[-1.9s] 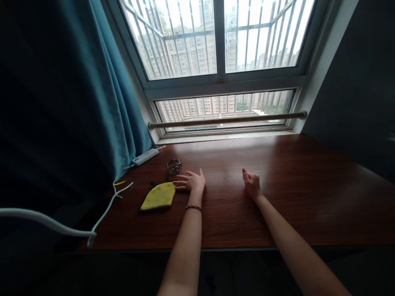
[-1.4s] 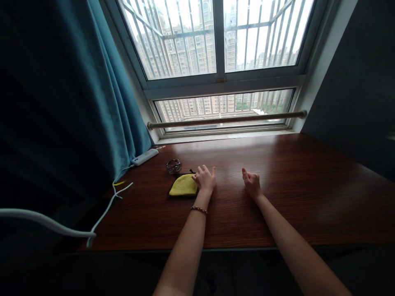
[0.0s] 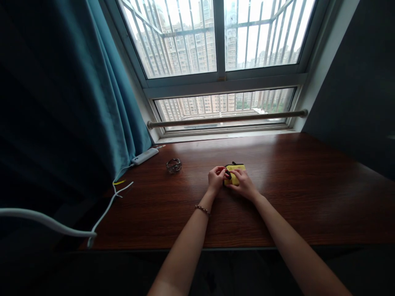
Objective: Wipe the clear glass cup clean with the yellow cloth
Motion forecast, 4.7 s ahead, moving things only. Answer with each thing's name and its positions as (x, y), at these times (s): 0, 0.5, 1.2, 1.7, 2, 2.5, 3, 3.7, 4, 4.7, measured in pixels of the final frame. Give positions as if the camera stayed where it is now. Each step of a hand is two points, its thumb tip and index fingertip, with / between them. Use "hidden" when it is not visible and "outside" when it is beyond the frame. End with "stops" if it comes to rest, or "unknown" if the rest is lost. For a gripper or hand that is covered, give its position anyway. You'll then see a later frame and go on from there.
yellow cloth with dark trim: (235, 174) (238, 174) (237, 174) (238, 173) (243, 171) (236, 175) (238, 185) stops
clear glass cup: (174, 166) (174, 166) (175, 164) (207, 161) (233, 167) (234, 166) (237, 171) stops
right hand: (231, 183)/(230, 173) (250, 167)/(246, 166) (247, 168)/(243, 168) (250, 165)/(246, 165) (253, 163)/(246, 164) (240, 171)/(239, 168) (241, 171)/(241, 175) (237, 174)/(237, 174) (240, 170)/(240, 176) (240, 170)/(239, 176)

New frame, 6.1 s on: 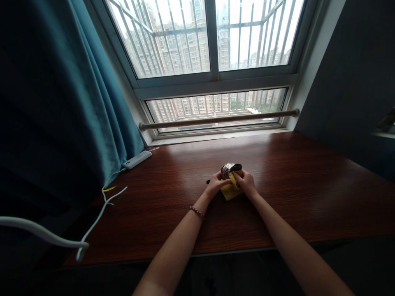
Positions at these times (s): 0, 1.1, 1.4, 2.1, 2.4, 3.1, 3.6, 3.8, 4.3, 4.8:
left hand: (231, 181)/(231, 172) (228, 176)/(227, 171) (238, 188)/(229, 164) (235, 185)/(233, 170) (233, 180)/(230, 167) (236, 182)/(234, 172) (229, 176)/(227, 167) (222, 171)/(225, 169) (223, 171)/(227, 169) (223, 173)/(226, 166)

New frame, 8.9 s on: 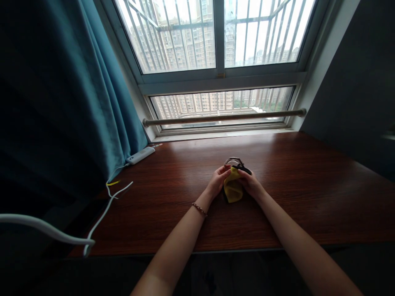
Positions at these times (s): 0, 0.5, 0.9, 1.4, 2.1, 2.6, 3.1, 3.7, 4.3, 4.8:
clear glass cup: (234, 166) (231, 168) (233, 168) (234, 167) (230, 173) (229, 173) (223, 175) (223, 177) (227, 179) (224, 175)
left hand: (229, 170)/(231, 166) (223, 166)/(229, 165) (226, 167)/(231, 167) (226, 168)/(231, 168) (226, 170)/(230, 171) (227, 168)/(227, 169) (218, 164)/(227, 169) (221, 168)/(231, 173) (226, 170)/(237, 179) (218, 167)/(230, 171)
right hand: (239, 171)/(237, 168) (237, 173)/(234, 169) (238, 174)/(234, 169) (237, 174)/(237, 172) (236, 174)/(236, 172) (241, 170)/(240, 165) (240, 170)/(235, 172) (238, 172)/(228, 167) (236, 171)/(229, 170) (236, 170)/(228, 173)

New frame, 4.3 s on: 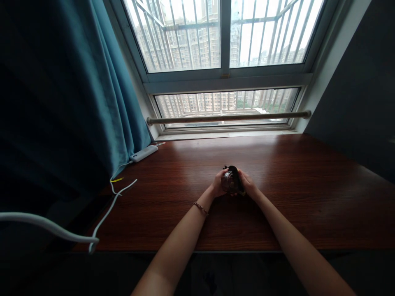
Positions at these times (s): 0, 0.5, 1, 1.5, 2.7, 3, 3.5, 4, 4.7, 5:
yellow cloth with dark trim: (239, 182) (240, 182) (238, 179) (237, 181) (244, 185) (245, 187) (245, 185) (246, 186) (236, 180) (240, 181)
clear glass cup: (229, 180) (226, 176) (225, 174) (228, 176) (240, 172) (242, 174) (244, 179) (243, 178) (227, 169) (232, 172)
left hand: (228, 170)/(239, 180) (221, 167)/(232, 171) (219, 164)/(230, 167) (230, 173)/(229, 169) (245, 184)/(236, 162) (246, 187)/(238, 164) (248, 193)/(241, 168) (247, 188)/(242, 169) (229, 169)/(222, 161) (239, 179)/(227, 160)
right hand: (239, 172)/(231, 170) (238, 171)/(231, 173) (242, 171)/(236, 170) (236, 177)/(233, 166) (249, 166)/(235, 167) (252, 165)/(240, 167) (250, 166)/(240, 169) (252, 166)/(242, 171) (237, 174)/(234, 165) (240, 170)/(236, 163)

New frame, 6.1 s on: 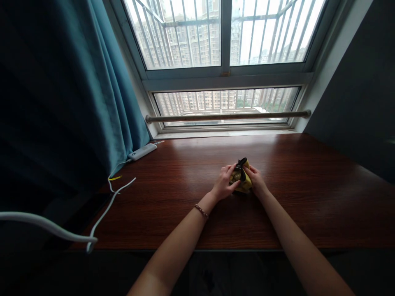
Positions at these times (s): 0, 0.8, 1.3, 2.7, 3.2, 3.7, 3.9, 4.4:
clear glass cup: (237, 175) (230, 173) (231, 175) hidden (229, 177) (225, 176) (226, 176) (223, 175)
left hand: (240, 182)/(238, 165) (226, 167)/(225, 163) (228, 170)/(228, 175) unknown
right hand: (244, 168)/(241, 165) (240, 170)/(240, 168) (240, 171)/(241, 167) (238, 172)/(237, 170) (237, 172)/(236, 171) (236, 174)/(235, 172) stops

